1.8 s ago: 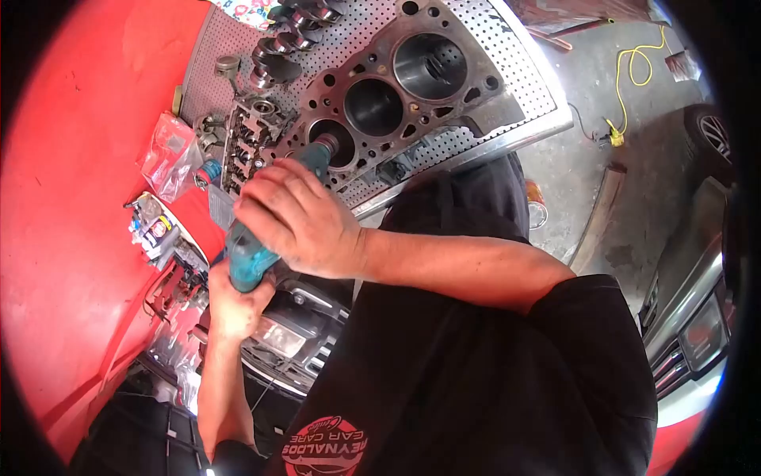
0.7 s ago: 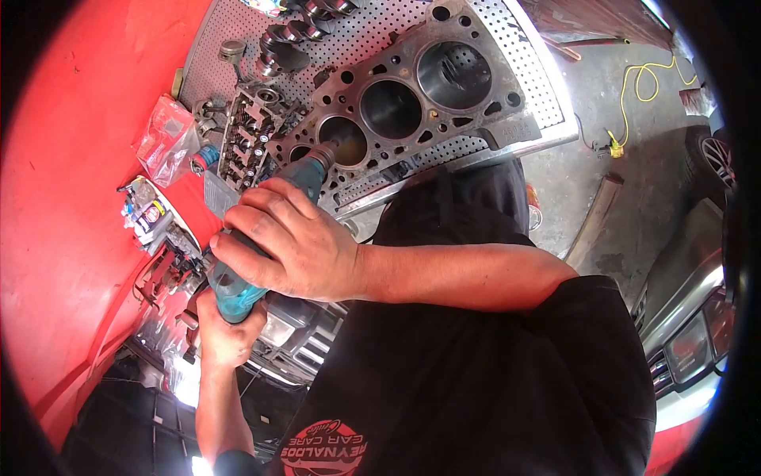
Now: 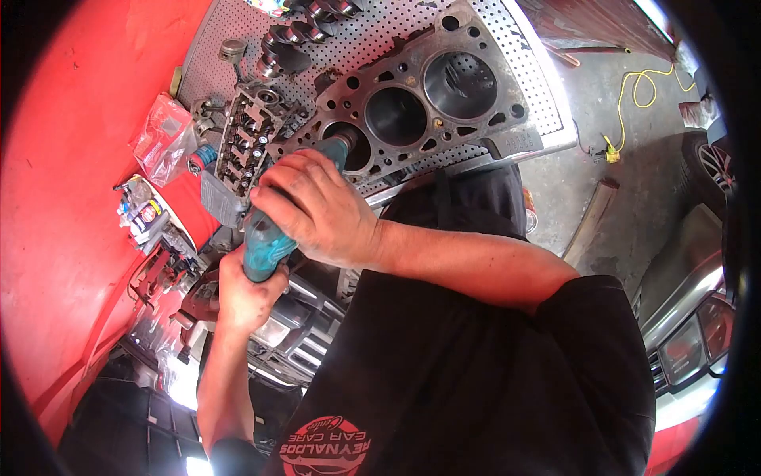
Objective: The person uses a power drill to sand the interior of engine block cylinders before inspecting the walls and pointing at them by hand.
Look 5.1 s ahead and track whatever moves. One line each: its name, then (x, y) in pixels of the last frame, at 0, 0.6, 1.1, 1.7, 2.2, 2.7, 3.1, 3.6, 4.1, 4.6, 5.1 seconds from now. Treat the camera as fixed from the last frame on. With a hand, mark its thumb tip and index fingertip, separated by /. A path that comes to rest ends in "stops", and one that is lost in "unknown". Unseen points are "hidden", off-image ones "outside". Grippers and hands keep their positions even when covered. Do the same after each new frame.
teal power drill with sanding attachment: (289, 211) (304, 186) (299, 191) (257, 262) (254, 265) (264, 249) (273, 234) (298, 193) (296, 219) (268, 305) (303, 316)
left hand: (281, 269)/(278, 256) (302, 233)/(299, 227) (300, 236)/(295, 230) (260, 323)/(247, 285) (253, 325)/(253, 300) (267, 307)/(265, 295) (275, 291)/(274, 281) (299, 240)/(297, 235) (299, 254)/(299, 247) (284, 308)/(266, 289) (281, 318)/(289, 304)
right hand: (286, 219)/(258, 194) (314, 186)/(294, 146) (308, 191)/(288, 152) (243, 290)/(210, 269) (239, 293)/(204, 271) (252, 265)/(220, 241) (266, 243)/(234, 221) (309, 195)/(284, 156) (302, 216)/(279, 193) (285, 353)/(277, 369) (304, 330)/(285, 340)

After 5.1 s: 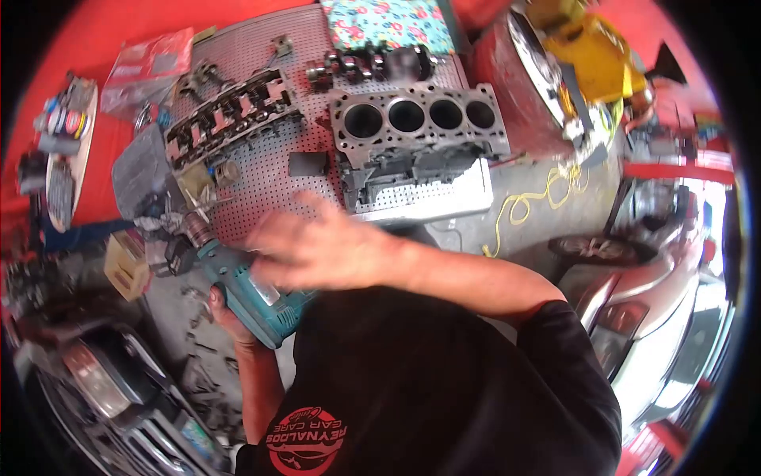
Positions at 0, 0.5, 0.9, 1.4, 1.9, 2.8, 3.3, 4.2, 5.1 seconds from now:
teal power drill with sanding attachment: (247, 289) (361, 352) (426, 388) (492, 366) (537, 329) (536, 329) (536, 327) stops
left hand: (202, 290)/(240, 258) (334, 378)/(345, 320) (413, 413)/(407, 365) (488, 390)/(470, 351) (534, 350)/(518, 318) (534, 347)/(517, 319) (533, 348)/(517, 320) (538, 346)/(522, 315) (538, 344)/(522, 315)
right hand: (296, 264)/(263, 268) (399, 113)/(392, 90) (395, 108)/(395, 91) (409, 110)/(375, 80) (391, 115)/(382, 94) (402, 75)/(390, 109) (400, 119)/(379, 93) (391, 118)/(370, 100) (400, 103)/(394, 105)

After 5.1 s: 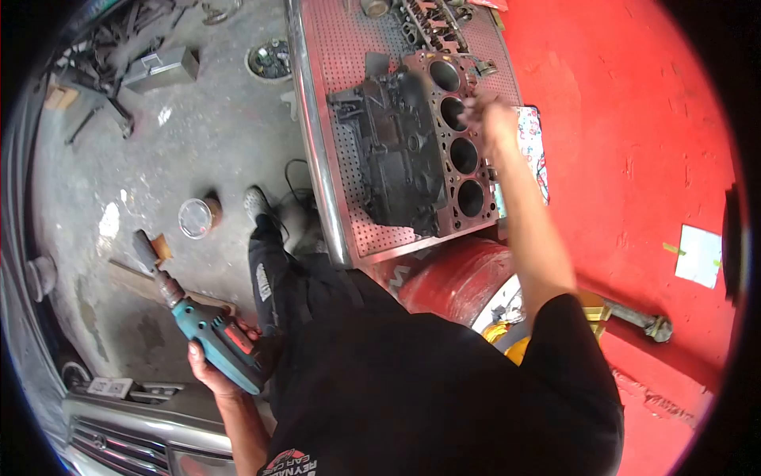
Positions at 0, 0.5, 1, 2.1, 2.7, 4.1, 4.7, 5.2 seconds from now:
teal power drill with sanding attachment: (219, 342) (205, 333) (161, 269) (337, 69) (383, 35) (378, 17) (374, 6) (376, 5)
left hand: (186, 342)/(226, 308) (175, 335)/(217, 294) (132, 264)/(177, 237) (341, 15)/(366, 78) outside/(404, 57) outside/(399, 36) outside/(394, 26) outside/(395, 25)
right hand: (478, 95)/(473, 93) (505, 133)/(492, 123) (494, 187)/(482, 166) (498, 215)/(497, 190) (489, 202)/(478, 178) (465, 190)/(496, 196) (474, 196)/(504, 190) (469, 194)/(498, 190)

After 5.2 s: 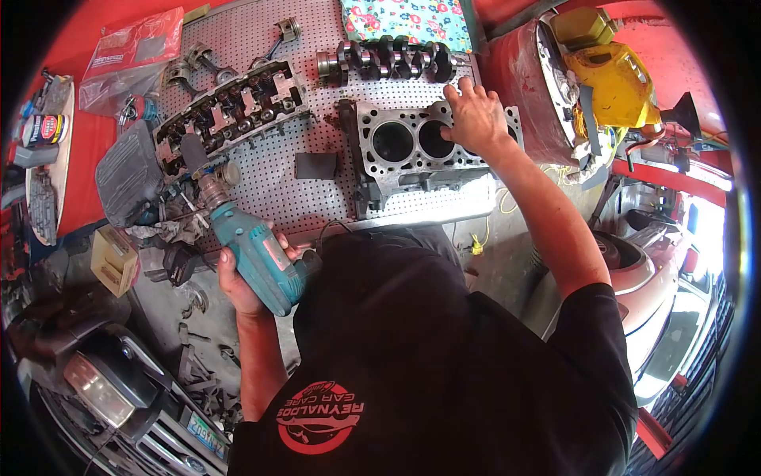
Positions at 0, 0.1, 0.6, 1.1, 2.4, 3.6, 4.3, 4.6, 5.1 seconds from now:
teal power drill with sanding attachment: (257, 255) (257, 253) (256, 250) (251, 248) (249, 247) (479, 268) (547, 328) (531, 328) (525, 328)
left hand: (216, 250)/(270, 223) (216, 248)/(270, 222) (216, 243)/(270, 219) (213, 241)/(266, 217) (209, 238)/(262, 214) (490, 276)/(464, 236) (477, 155)/(467, 135) (475, 154)/(463, 134) (477, 148)/(467, 142)
right hand: (449, 131)/(452, 95) (449, 131)/(452, 94) (452, 131)/(455, 95) (451, 132)/(456, 96) (486, 137)/(445, 129) (502, 261)/(472, 227) (576, 331)/(569, 314) (561, 331)/(553, 314) (557, 331)/(548, 315)

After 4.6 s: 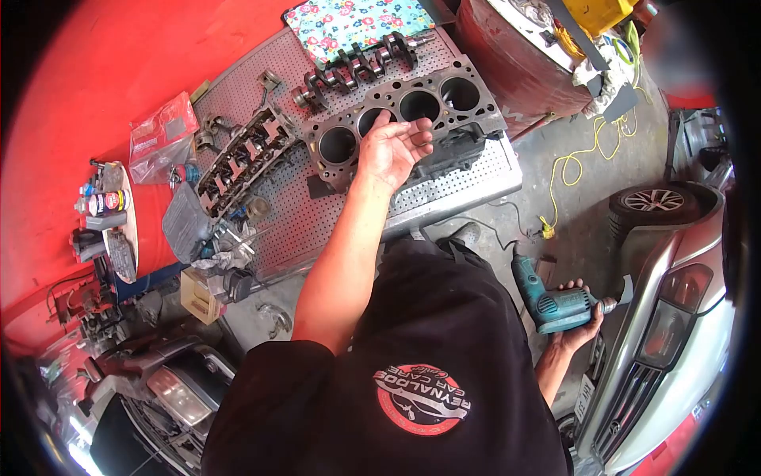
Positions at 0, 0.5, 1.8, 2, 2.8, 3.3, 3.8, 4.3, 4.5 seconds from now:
teal power drill with sanding attachment: (559, 307) (549, 308) (546, 311) (546, 311) (545, 313) (543, 312) (531, 301) (315, 215) (279, 187)
left hand: (404, 125)/(396, 110) (400, 118)/(391, 117) (401, 119)/(395, 121) (401, 118)/(394, 121) (403, 120)/(395, 122) (403, 121)/(395, 124) (409, 239)/(408, 173) (297, 277)/(295, 225) (262, 250)/(263, 229)

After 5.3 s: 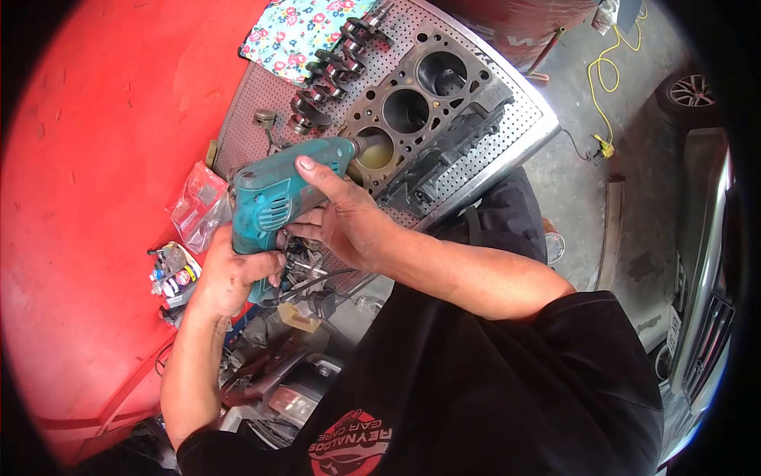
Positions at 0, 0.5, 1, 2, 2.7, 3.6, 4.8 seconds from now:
teal power drill with sanding attachment: (283, 190) (290, 180) (289, 179) (290, 176) (283, 184) (288, 185) (300, 178)
right hand: (309, 158)/(286, 171) (321, 147)/(296, 167) (320, 148)/(297, 169) (319, 146)/(298, 170) (312, 155)/(294, 177) (315, 154)/(306, 175) (325, 149)/(311, 167)

